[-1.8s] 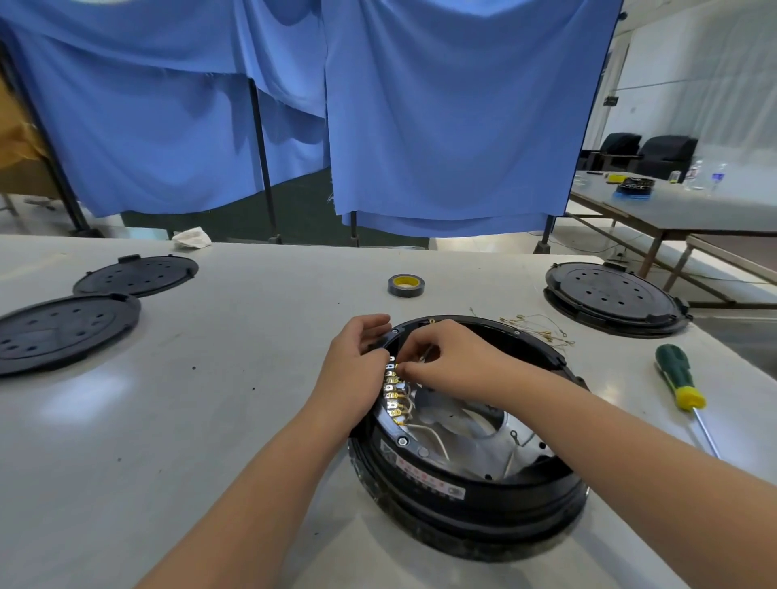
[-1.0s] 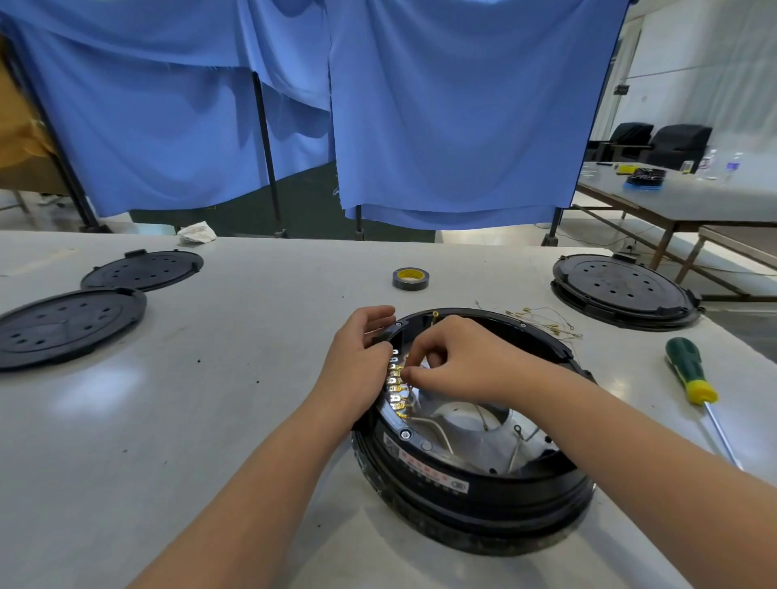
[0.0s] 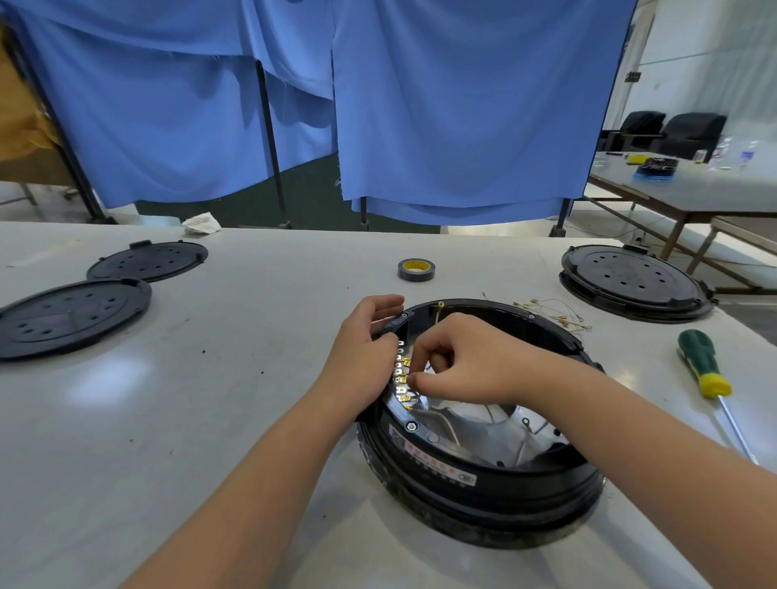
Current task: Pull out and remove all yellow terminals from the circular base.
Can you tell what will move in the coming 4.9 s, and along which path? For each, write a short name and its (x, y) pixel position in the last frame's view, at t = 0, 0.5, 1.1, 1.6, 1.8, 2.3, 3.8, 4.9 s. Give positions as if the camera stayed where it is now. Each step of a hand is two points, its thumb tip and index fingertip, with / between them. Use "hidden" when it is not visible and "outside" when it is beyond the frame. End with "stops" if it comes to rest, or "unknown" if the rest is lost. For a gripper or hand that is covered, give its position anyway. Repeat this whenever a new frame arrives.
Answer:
white wire bunch with yellow terminals: (412, 383) (412, 379) (408, 394) (407, 396) (407, 397) (407, 397) (526, 276) (549, 308)
right hand: (410, 379)/(416, 389) (416, 377)/(421, 385) (398, 402)/(413, 405) (398, 402)/(417, 403) (399, 402)/(426, 405) (398, 402)/(432, 406) (506, 276)/(497, 277) (423, 320)/(414, 328)

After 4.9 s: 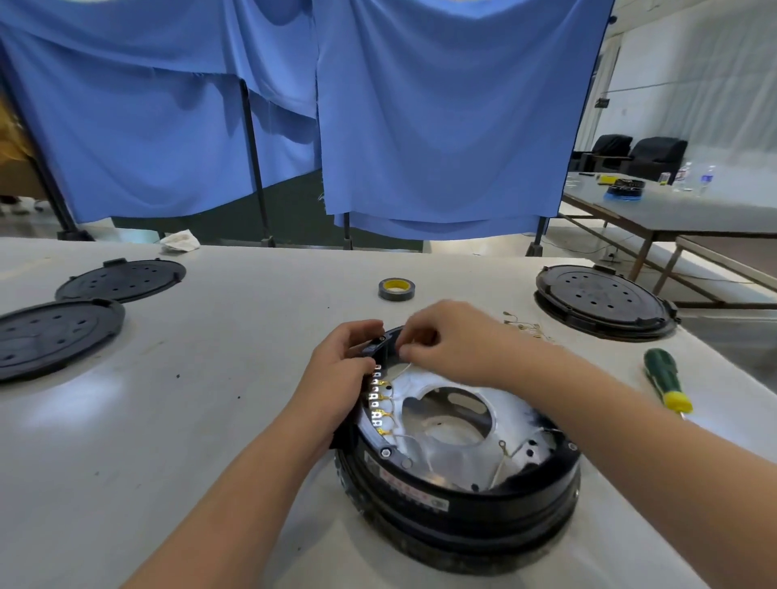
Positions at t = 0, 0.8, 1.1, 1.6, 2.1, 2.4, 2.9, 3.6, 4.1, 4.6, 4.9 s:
right hand: (400, 344)/(391, 351) (388, 380)/(388, 390) (395, 382)/(396, 388) (395, 364)/(388, 366) (384, 395)/(381, 400) (380, 401)/(372, 403) (379, 399)/(380, 403) (388, 377)/(387, 381) (378, 413)/(382, 422) (380, 405)/(398, 413) (383, 417)/(385, 412)

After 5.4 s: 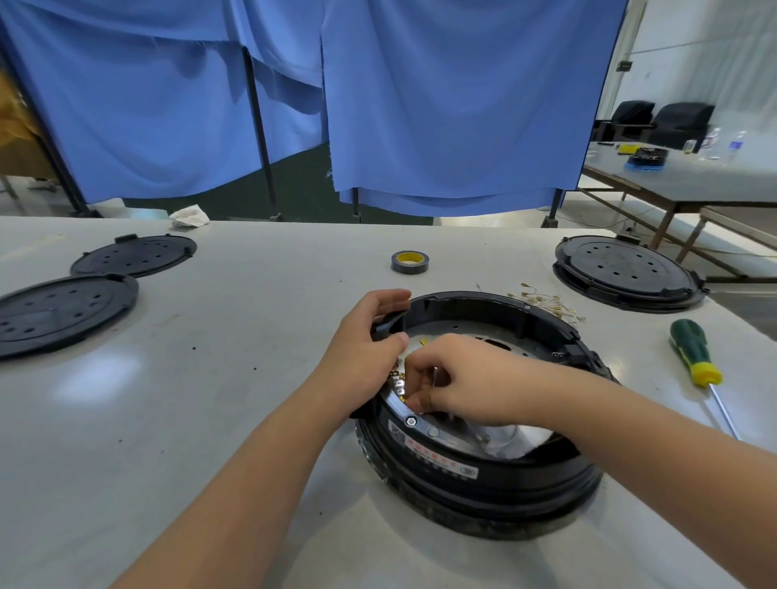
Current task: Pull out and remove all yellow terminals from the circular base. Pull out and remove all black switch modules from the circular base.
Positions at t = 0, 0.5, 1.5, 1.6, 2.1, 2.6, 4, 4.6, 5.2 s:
black circular base with metal plate: (480, 413) (481, 415) (484, 418) (485, 419) (484, 413) (485, 402) (460, 409) (452, 412) (452, 414)
white wire with yellow terminals: (435, 386) (417, 402) (456, 334) (453, 320) (536, 250) (540, 284) (569, 304) stops
small black switch module: (572, 355) (572, 355) (572, 355) (572, 355) (572, 355) (572, 355) (572, 355) (564, 365) (560, 367)
left hand: (401, 341)/(413, 293) (402, 354)/(418, 292) (401, 352)/(416, 297) (403, 351)/(416, 296) (401, 351)/(421, 297) (397, 353)/(423, 300) (417, 316)/(441, 298) (577, 327)/(550, 374) (562, 333)/(552, 379)
right hand: (401, 403)/(414, 403) (408, 402)/(425, 404) (440, 283)/(434, 284) (444, 259)/(439, 261) (513, 211)/(510, 220) (528, 255)/(525, 262) (560, 324)/(537, 312) (554, 322)/(537, 318) (553, 315)/(525, 330)

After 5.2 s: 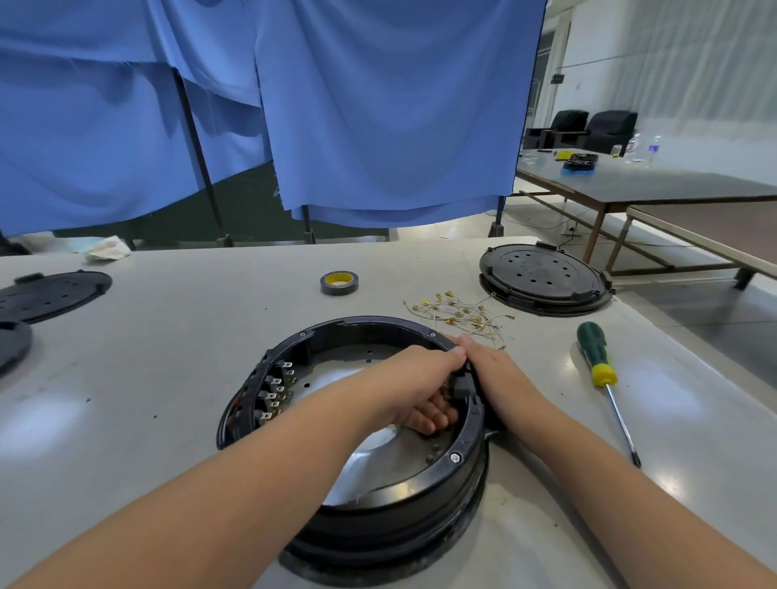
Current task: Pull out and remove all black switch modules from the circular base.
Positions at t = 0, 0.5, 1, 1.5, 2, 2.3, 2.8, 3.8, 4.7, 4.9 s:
small black switch module: (460, 385) (460, 383) (462, 380) (463, 366) (463, 365) (463, 343) (466, 348) (438, 334) (466, 329) (443, 321)
left hand: (465, 349)/(458, 396) (465, 345)/(452, 392) (466, 347)/(449, 389) (473, 333)/(448, 392) (481, 378)/(480, 355) (472, 344)/(473, 343) (474, 355)/(468, 346) (441, 341)/(444, 329) (320, 335)/(319, 337) (318, 336)/(317, 338)
right hand: (458, 331)/(429, 350) (460, 331)/(430, 353) (459, 330)/(434, 346) (457, 340)/(439, 375) (454, 343)/(438, 370) (460, 344)/(437, 360) (457, 346)/(447, 374) (436, 348)/(435, 323) (487, 343)/(476, 341) (488, 353)/(474, 350)

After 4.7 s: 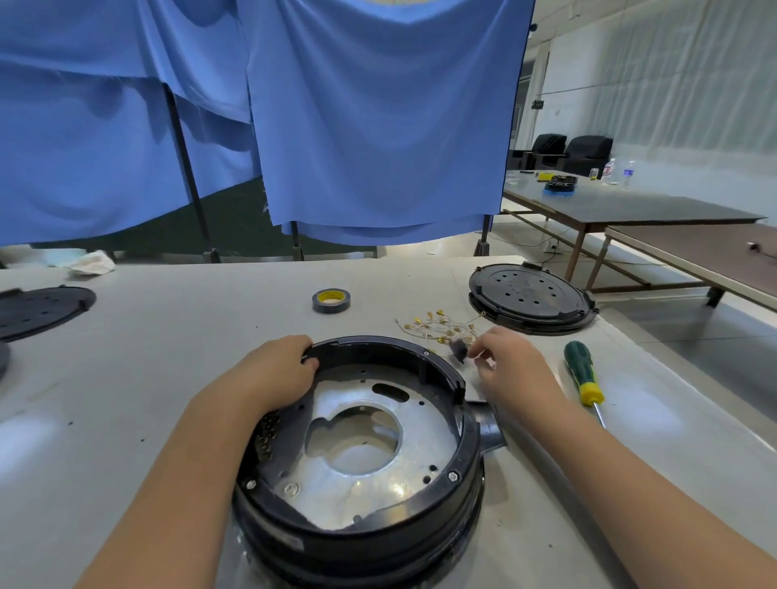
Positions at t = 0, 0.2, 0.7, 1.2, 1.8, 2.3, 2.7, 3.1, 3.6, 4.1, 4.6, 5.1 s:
black circular base with metal plate: (361, 459) (364, 460) (406, 469) (408, 463) (431, 477) (444, 480) (443, 481) (442, 481) (441, 482) (438, 484) stops
small black switch module: (459, 349) (436, 341) (436, 341) hidden hidden hidden hidden hidden hidden hidden hidden hidden
black switch module with red button: hidden hidden hidden (263, 474) (263, 474) (263, 474) (284, 473) (273, 478) (267, 474) (243, 488) (252, 483) (249, 485)
left hand: (314, 355)/(313, 357) (312, 355)/(311, 358) (342, 371)/(326, 391) (318, 370)/(341, 382) (339, 379)/(379, 383) (349, 414)/(369, 380) (350, 413)/(375, 381) (349, 413)/(375, 381) (350, 416)/(373, 379) (348, 416)/(373, 381) (347, 417)/(375, 383) (315, 454)/(324, 435)
right hand: (479, 363)/(468, 360) (479, 372)/(466, 369) (457, 367)/(439, 337) (457, 358)/(430, 334) (339, 409)/(342, 435) (358, 429)/(348, 437) (352, 430)/(354, 435) (347, 433)/(350, 437) (328, 422)/(341, 438) (327, 434)/(345, 446) stops

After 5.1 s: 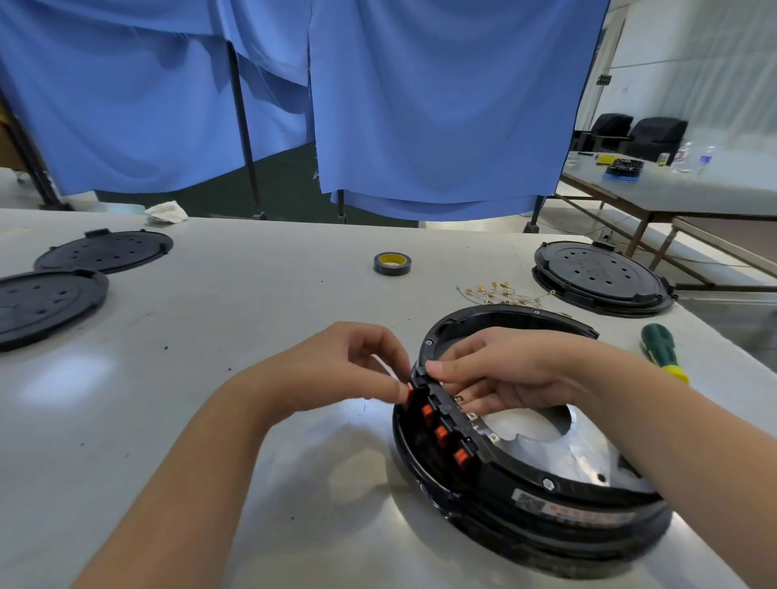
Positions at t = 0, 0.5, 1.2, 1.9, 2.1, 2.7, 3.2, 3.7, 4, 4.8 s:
black switch module with red button: (410, 389) (408, 391) (369, 350) hidden hidden hidden hidden hidden hidden hidden
left hand: (406, 394)/(412, 379) (411, 403)/(411, 388) (370, 343)/(364, 331) (399, 360)/(397, 363) (425, 421)/(427, 399) (431, 422)/(430, 416) (430, 426)/(427, 413) (437, 416)/(435, 410) (428, 418)/(435, 415) (429, 425)/(435, 414)
right hand: (425, 376)/(432, 389) (424, 374)/(433, 388) (419, 345)/(434, 366) (436, 384)/(443, 394) (451, 403)/(445, 400) (446, 402)/(467, 404) (452, 401)/(460, 404) (457, 402)/(462, 406) (457, 403)/(466, 405) (434, 391)/(449, 404)

